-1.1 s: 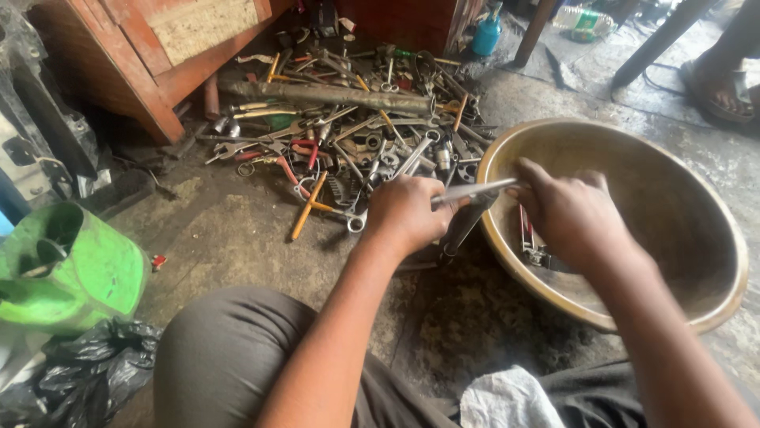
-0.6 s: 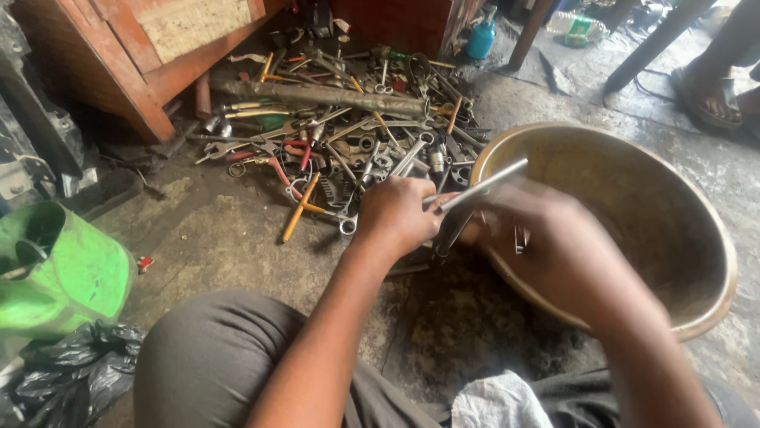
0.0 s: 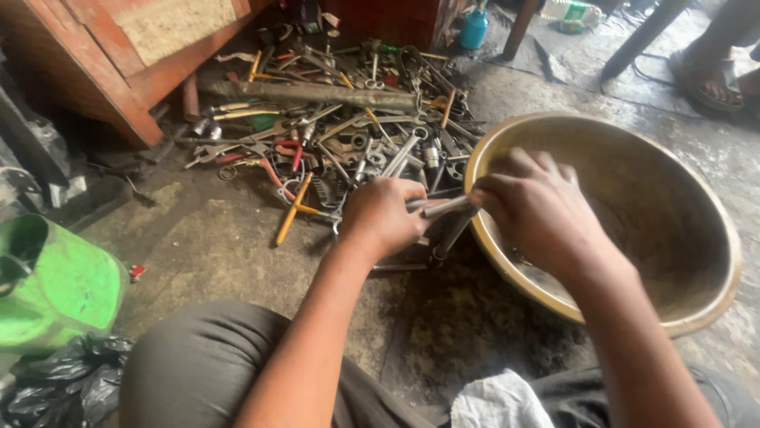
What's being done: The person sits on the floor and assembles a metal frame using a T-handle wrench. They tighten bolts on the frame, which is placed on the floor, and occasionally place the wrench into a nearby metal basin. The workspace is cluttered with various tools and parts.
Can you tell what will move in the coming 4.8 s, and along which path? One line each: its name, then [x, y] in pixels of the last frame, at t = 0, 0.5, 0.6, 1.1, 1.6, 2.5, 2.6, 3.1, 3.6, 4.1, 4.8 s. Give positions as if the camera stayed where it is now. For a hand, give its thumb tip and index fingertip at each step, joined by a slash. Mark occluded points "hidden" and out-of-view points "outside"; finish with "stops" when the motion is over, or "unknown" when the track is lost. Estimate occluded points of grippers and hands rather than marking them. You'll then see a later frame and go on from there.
metal C-shaped clamp frame with T-handle screw: [442, 219] [447, 216] [453, 217] [443, 221] [432, 210] [436, 214] [437, 217] [441, 215] [451, 220] [472, 236] [458, 236]
left hand: [438, 215]/[424, 211] [453, 220]/[440, 223] [455, 220]/[441, 222] [463, 220]/[437, 222] [441, 214]/[414, 216] [444, 225]/[427, 217] [446, 228]/[423, 222] [445, 229]/[419, 225] [441, 234]/[420, 224] [492, 235]/[465, 242] [473, 252]/[450, 257]
right hand: [478, 196]/[484, 188] [492, 183]/[508, 192] [487, 202]/[506, 174] [496, 194]/[502, 179] [497, 204]/[472, 152] [492, 194]/[494, 180] [492, 193]/[504, 163] [491, 199]/[468, 185] [489, 235]/[476, 196] [503, 223]/[530, 224] [482, 224]/[507, 220]

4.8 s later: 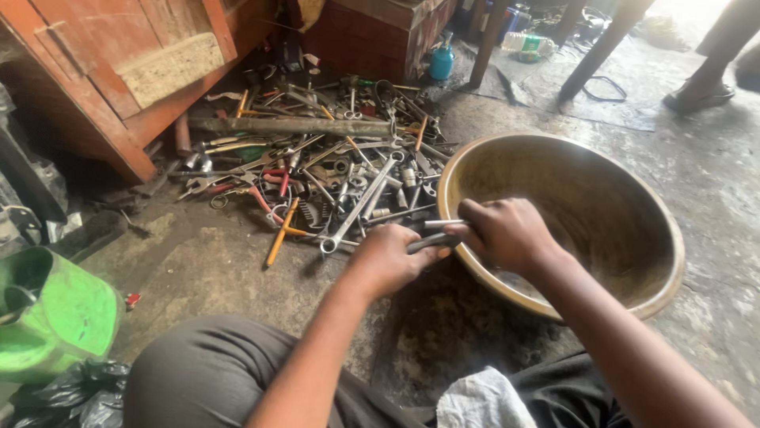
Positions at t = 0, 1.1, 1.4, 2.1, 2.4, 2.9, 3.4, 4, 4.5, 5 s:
metal C-shaped clamp frame with T-handle screw: [430, 241] [446, 264] [453, 273] [400, 212] [447, 247] [427, 249] [487, 223] [544, 224] [527, 238] [526, 244]
left hand: [443, 254]/[424, 261] [460, 267]/[433, 276] [462, 279]/[438, 282] [344, 218]/[343, 265] [364, 221]/[363, 267] [335, 215]/[338, 259] [391, 206]/[401, 246] [486, 183]/[500, 205] [479, 203]/[445, 152] [319, 235]/[297, 228]
right hand: [450, 229]/[473, 225] [445, 263]/[484, 236] [455, 267]/[497, 249] [551, 259]/[536, 245] [565, 246]/[538, 231] [526, 269]/[537, 240] [661, 237]/[583, 223] [644, 256]/[617, 243] [590, 248]/[587, 242] [479, 323]/[463, 322]

